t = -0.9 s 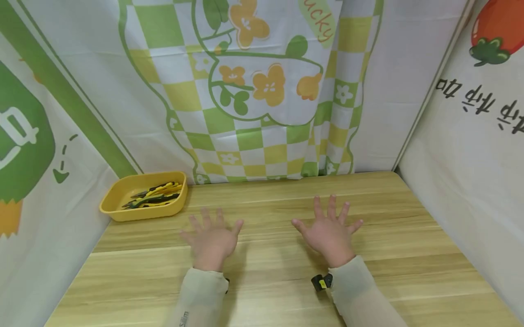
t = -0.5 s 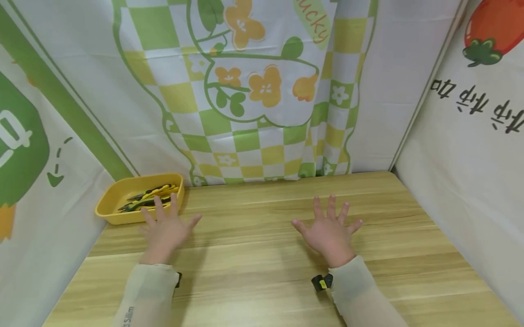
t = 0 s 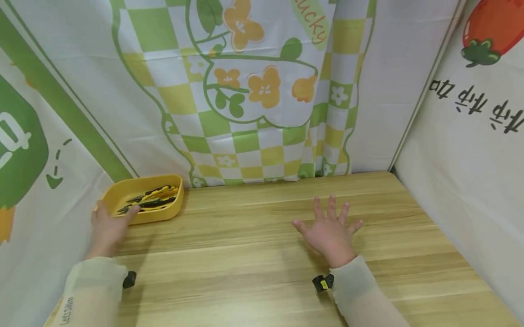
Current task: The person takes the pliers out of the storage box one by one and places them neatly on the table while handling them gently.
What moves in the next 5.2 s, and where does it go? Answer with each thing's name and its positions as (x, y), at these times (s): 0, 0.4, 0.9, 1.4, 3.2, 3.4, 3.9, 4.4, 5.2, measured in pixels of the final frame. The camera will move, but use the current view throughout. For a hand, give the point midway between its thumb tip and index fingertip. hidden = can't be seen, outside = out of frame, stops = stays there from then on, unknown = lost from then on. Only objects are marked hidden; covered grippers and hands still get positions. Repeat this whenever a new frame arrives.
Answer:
yellow plastic storage box: (141, 200) (139, 201) (140, 200) (142, 201) (184, 216) (191, 219) (211, 226) (211, 226) (222, 228)
green and yellow pliers: (146, 205) (139, 206) (138, 206) (140, 207) (183, 224) (190, 226) (205, 235) (206, 235) (214, 238)
yellow and black combination pliers: hidden hidden hidden hidden (191, 226) (198, 229) (215, 237) (216, 238) (227, 239)

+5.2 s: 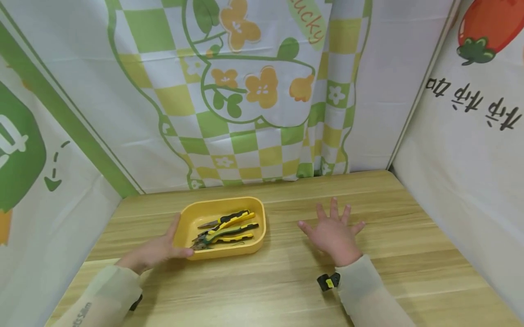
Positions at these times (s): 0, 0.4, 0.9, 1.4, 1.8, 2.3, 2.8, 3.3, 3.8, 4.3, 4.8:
yellow plastic storage box: (221, 228) (232, 231) (247, 237) (256, 242) (263, 247) (266, 249) (267, 250) (269, 250) stops
green and yellow pliers: (214, 239) (224, 244) (238, 251) (247, 258) (251, 263) (255, 266) (255, 266) (257, 266) stops
yellow and black combination pliers: (226, 239) (236, 244) (249, 249) (258, 255) (264, 260) (266, 262) stops
left hand: (180, 228) (191, 232) (203, 238) (211, 244) (217, 249) (220, 251) (220, 251) (223, 251) stops
right hand: (300, 210) (301, 209) (304, 209) (307, 208) (308, 208) (309, 206) (316, 198) (312, 198) (297, 222) (283, 246) (282, 253)

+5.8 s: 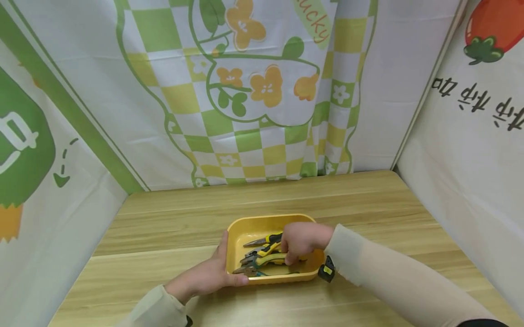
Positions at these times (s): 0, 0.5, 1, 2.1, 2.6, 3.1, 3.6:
green and yellow pliers: (264, 266) (265, 263) (267, 257) (297, 203) (334, 192) (354, 210) (352, 221)
right hand: (283, 254) (282, 254) (286, 245) (314, 213) (347, 205) (366, 218) (369, 235)

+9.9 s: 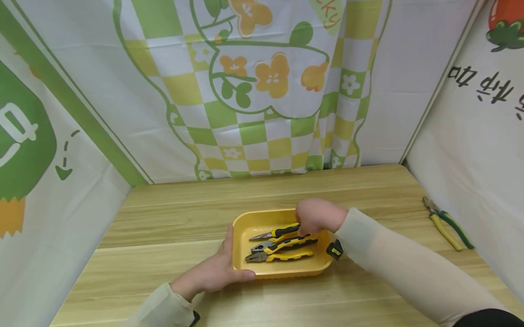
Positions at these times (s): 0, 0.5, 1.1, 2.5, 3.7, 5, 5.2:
yellow and black combination pliers: (276, 254) (276, 254) (276, 254) (281, 225) (343, 195) (355, 226) (355, 225)
right hand: (294, 232) (293, 240) (294, 245) (298, 226) (348, 212) (365, 239) (350, 231)

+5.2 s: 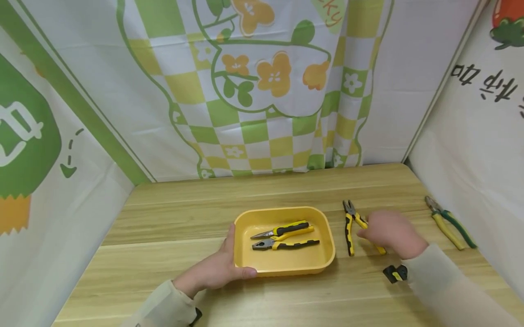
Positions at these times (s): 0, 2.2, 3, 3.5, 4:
yellow and black combination pliers: (356, 223) hidden hidden hidden (432, 227)

